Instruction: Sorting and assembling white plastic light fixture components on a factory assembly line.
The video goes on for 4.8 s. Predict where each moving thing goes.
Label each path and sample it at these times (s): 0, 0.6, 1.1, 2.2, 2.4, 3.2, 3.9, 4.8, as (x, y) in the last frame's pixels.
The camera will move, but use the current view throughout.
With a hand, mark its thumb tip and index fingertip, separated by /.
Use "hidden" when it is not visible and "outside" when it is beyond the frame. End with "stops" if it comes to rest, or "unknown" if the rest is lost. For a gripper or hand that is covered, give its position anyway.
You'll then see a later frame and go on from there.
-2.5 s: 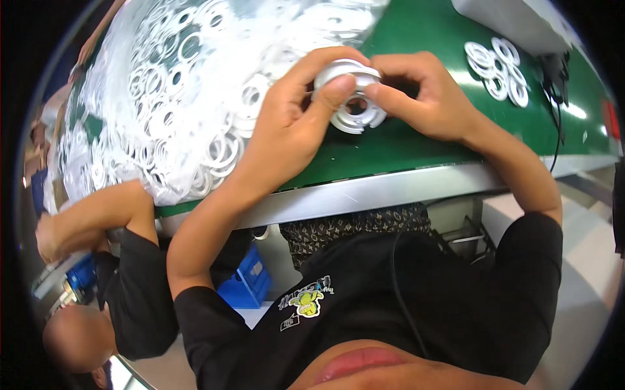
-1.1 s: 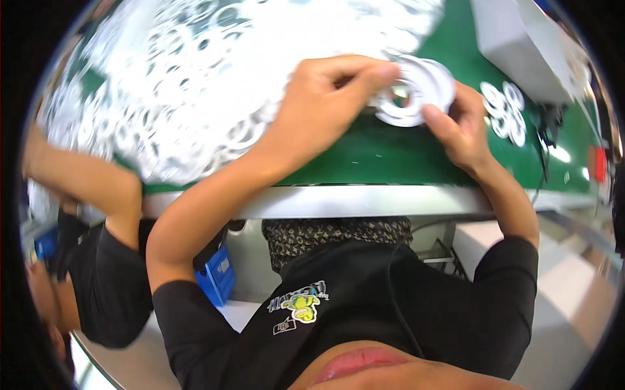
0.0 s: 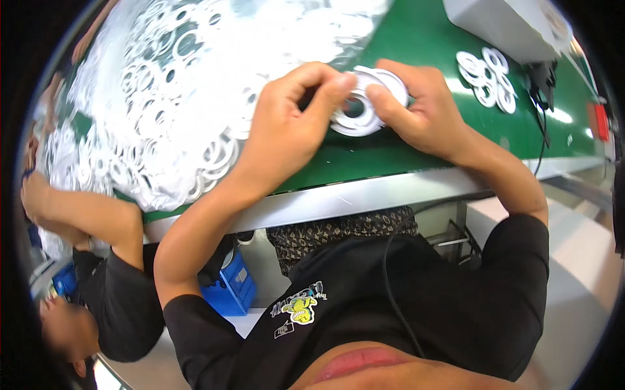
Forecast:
white plastic ring assembly: (367, 100) (366, 85) (379, 120) (358, 94) (359, 95) outside hidden hidden
left hand: (352, 82)/(348, 98) (343, 73)/(346, 71) (363, 113)/(361, 105) (335, 70)/(340, 69) (334, 72)/(340, 69) (310, 61)/(330, 60) (194, 30)/(224, 5) (206, 30)/(195, 4)
right hand: (366, 96)/(373, 98) (372, 97)/(366, 88) (376, 117)/(382, 109) (373, 96)/(368, 91) (374, 97)/(369, 97) outside (449, 46)/(466, 46) (401, 39)/(385, 28)

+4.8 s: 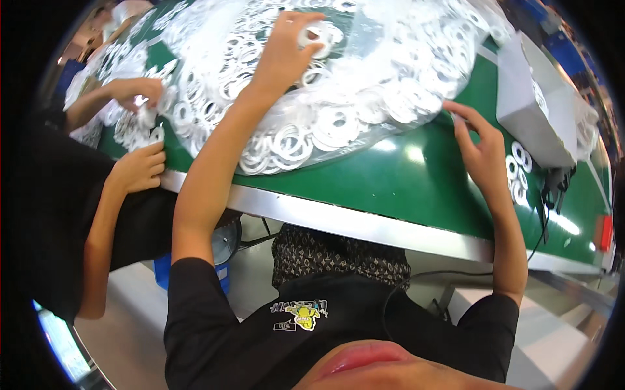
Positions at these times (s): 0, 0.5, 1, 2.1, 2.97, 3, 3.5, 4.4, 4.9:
white plastic base plate: (318, 37) (298, 34) (373, 125) (386, 152) (398, 163) (396, 163) (405, 164) (406, 153) (407, 151)
small white plastic ring disc: (449, 113) (469, 114) hidden (491, 129) stops
small white plastic ring disc: hidden hidden hidden (402, 144) (404, 158) (402, 158) (410, 161) (409, 145) (410, 147)
thin white plastic split ring: hidden hidden hidden hidden hidden hidden (306, 45) (427, 149) (415, 148)
left hand: (320, 46)/(322, 19) (285, 18)/(305, 18) (392, 94)/(411, 105) (395, 103)/(417, 131) (417, 140)/(422, 149) (419, 140)/(423, 150) (427, 147)/(431, 156) (413, 133)/(419, 125) (408, 142)/(416, 125)
right hand: (457, 121)/(449, 108) (481, 100)/(456, 89) (486, 117)/(487, 122) (421, 167)/(416, 149) (439, 98)/(431, 90) (432, 87)/(424, 78) (323, 48)/(294, 40) (400, 168)/(444, 136) (387, 170)/(436, 143)

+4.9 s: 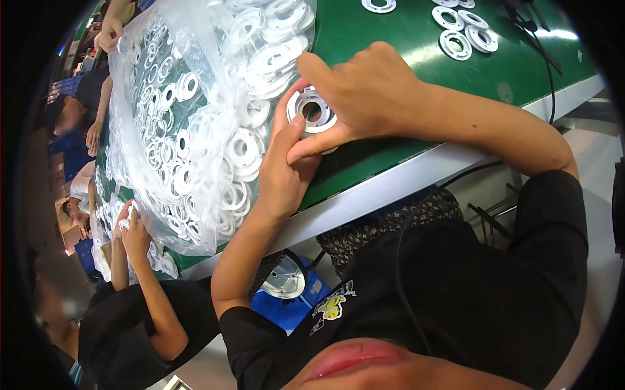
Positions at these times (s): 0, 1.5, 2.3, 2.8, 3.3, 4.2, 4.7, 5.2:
white plastic base plate: (312, 117) hidden (317, 133) (309, 127) (314, 127) (318, 127) (315, 126) (311, 127)
small white plastic ring disc: (311, 111) hidden (318, 124) (311, 114) (315, 115) (321, 118) (317, 115) (312, 116)
thin white plastic split ring: (312, 109) hidden hidden (311, 116) (315, 117) (320, 119) (318, 117) (312, 116)
left hand: (296, 115)/(304, 83) (296, 112)/(306, 92) (296, 111)/(316, 92) (280, 108)/(315, 97) (294, 107)/(321, 101) (300, 106)/(333, 102) (305, 106)/(333, 107) (301, 114)/(326, 106)
right hand: (301, 157)/(328, 82) (317, 103)/(312, 88) (308, 98)/(313, 99) (305, 93)/(302, 85) (313, 98)/(308, 86) (325, 100)/(325, 91) (329, 93)/(313, 87) (322, 97)/(318, 87)

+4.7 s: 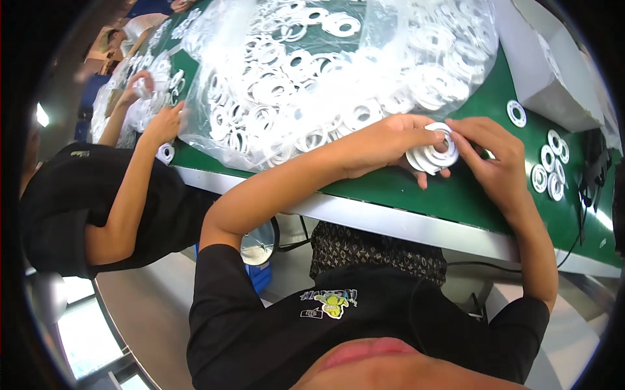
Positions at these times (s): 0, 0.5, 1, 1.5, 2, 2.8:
white plastic base plate: (431, 150) (431, 149) (426, 150) (431, 156) (431, 158) (437, 163)
small white plastic ring disc: (439, 144) (438, 143) (434, 145) (437, 152) (438, 154) (444, 160)
thin white plastic split ring: (438, 146) (438, 142) (434, 145) (437, 153) (438, 155) (444, 161)
left hand: (445, 134)/(451, 148) (439, 136)/(445, 143) (430, 127)/(442, 139) (432, 137)/(442, 143) (434, 138)/(443, 146) (440, 143)/(444, 156)
right hand: (458, 138)/(454, 125) (455, 137)/(457, 128) (452, 141)/(454, 134) (448, 145)/(453, 143) (450, 145)/(455, 149) (457, 146)/(460, 162)

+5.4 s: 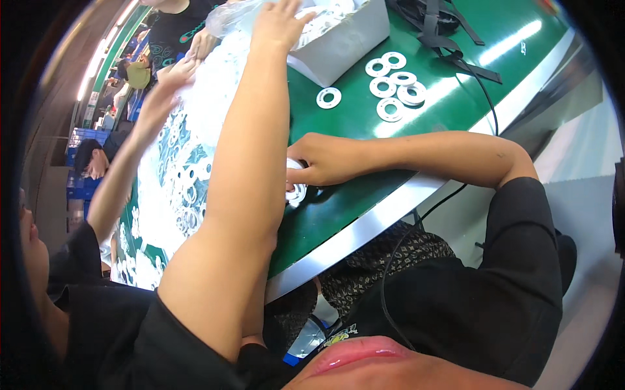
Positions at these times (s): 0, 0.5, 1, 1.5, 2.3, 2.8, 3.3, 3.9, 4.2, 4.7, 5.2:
white plastic base plate: (294, 182) (270, 191) (279, 184) (274, 190) (285, 179) (290, 197) (279, 192) (288, 186) (284, 178) hidden hidden
small white plastic ring disc: hidden (266, 196) (274, 191) (272, 191) (280, 195) (284, 197) (273, 195) (283, 189) (279, 181) hidden hidden
left hand: (217, 128)/(238, 115) (246, 191)/(263, 183) (252, 194)/(270, 186) (279, 200)/(274, 179) (284, 193)/(284, 177) (267, 193)/(282, 186) (254, 192)/(272, 182) (266, 190)/(286, 185) (260, 189)/(271, 168) (276, 196)/(286, 182) (201, 228)/(193, 216)
right hand: (278, 187)/(283, 185) (278, 189)/(286, 186) (283, 186)/(286, 189) (279, 190)/(268, 172) (283, 184)/(275, 180) (285, 185)/(301, 186) (282, 186)/(291, 187) (292, 181)/(300, 177) (288, 169)/(292, 165) (293, 104)/(286, 108) (329, 104)/(320, 90)

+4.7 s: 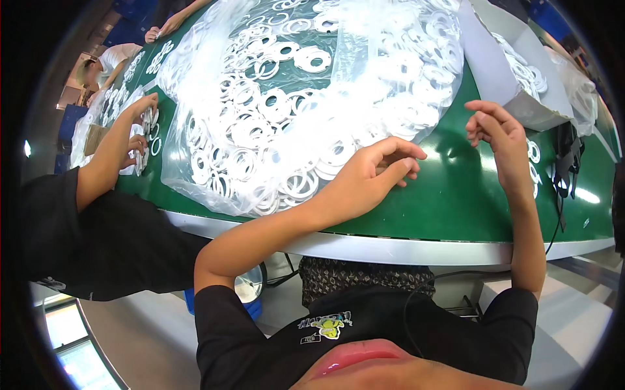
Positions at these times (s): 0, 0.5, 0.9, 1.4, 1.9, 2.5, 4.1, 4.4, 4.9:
small white plastic ring disc: (483, 126) (484, 126) (488, 126) (453, 129) (435, 133) (417, 166) hidden hidden hidden
white plastic base plate: (272, 101) (271, 100) (280, 100) (266, 62) (382, 129) (407, 176) hidden (414, 205) (398, 161)
left hand: (410, 164)/(420, 159) (267, 108)/(268, 89) (289, 115)/(284, 82) (280, 78)/(271, 39) (357, 90)/(381, 101) (389, 126)/(417, 140) (429, 206)/(423, 199) (424, 199)/(422, 195) (408, 129)/(419, 129)
right hand: (481, 115)/(467, 107) (481, 134)/(485, 120) (488, 138)/(487, 120) (464, 126)/(460, 113) (449, 135)/(446, 121) (421, 184)/(422, 170) (259, 86)/(256, 86) (275, 89)/(275, 86) (356, 54)/(342, 31)

